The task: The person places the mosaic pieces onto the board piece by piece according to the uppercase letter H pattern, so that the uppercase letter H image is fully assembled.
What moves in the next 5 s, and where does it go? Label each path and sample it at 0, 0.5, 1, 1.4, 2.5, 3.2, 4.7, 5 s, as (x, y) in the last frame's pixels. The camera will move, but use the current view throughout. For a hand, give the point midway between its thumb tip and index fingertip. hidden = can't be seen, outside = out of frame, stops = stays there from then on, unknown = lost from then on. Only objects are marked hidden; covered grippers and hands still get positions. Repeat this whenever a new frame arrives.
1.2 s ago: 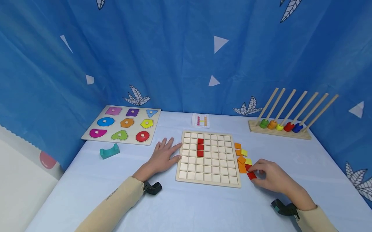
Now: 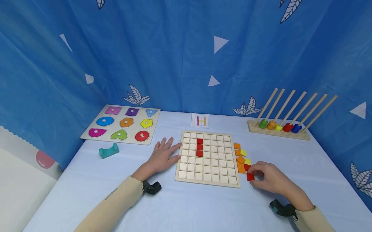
red square mosaic tile: (251, 177) (250, 176) (251, 175) (251, 175) (239, 168) (211, 159) (200, 159) (199, 160)
right hand: (250, 182) (249, 181) (249, 181) (249, 180) (237, 171) (208, 163) (197, 162) (196, 162)

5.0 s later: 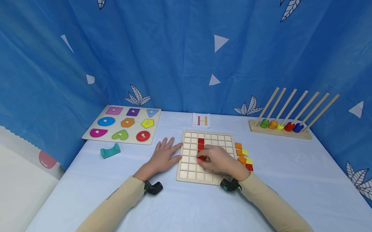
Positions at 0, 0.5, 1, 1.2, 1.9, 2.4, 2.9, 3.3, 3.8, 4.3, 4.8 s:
right hand: (197, 162) (198, 162) (198, 162) (198, 162) (198, 162) (198, 161) (205, 159) (222, 157) (241, 163) (249, 168) (250, 168)

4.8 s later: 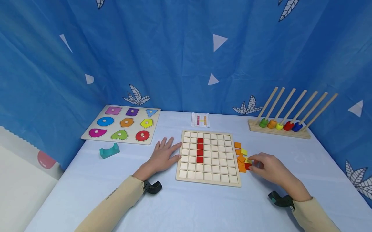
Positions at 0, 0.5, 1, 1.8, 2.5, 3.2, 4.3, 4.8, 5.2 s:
red square mosaic tile: (248, 166) (248, 166) (248, 166) (249, 169) (250, 167) (251, 167) (245, 166) (234, 164) (222, 163)
right hand: (249, 167) (249, 169) (249, 170) (249, 173) (249, 172) (249, 171) (244, 169) (232, 168) (220, 167)

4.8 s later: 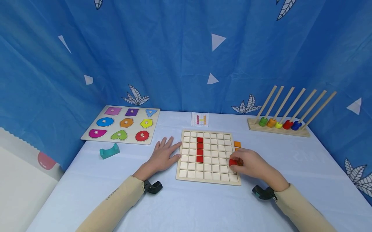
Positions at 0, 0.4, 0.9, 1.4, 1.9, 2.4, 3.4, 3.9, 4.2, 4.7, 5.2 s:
red square mosaic tile: (233, 162) (222, 162) (210, 164) (204, 165) (202, 165) (200, 165) stops
right hand: (232, 167) (220, 166) (208, 167) (201, 168) (199, 168) stops

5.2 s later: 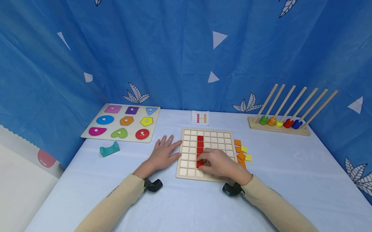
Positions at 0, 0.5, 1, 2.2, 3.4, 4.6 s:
right hand: (197, 167) (197, 167) (197, 167) (232, 157) (248, 158) (248, 162)

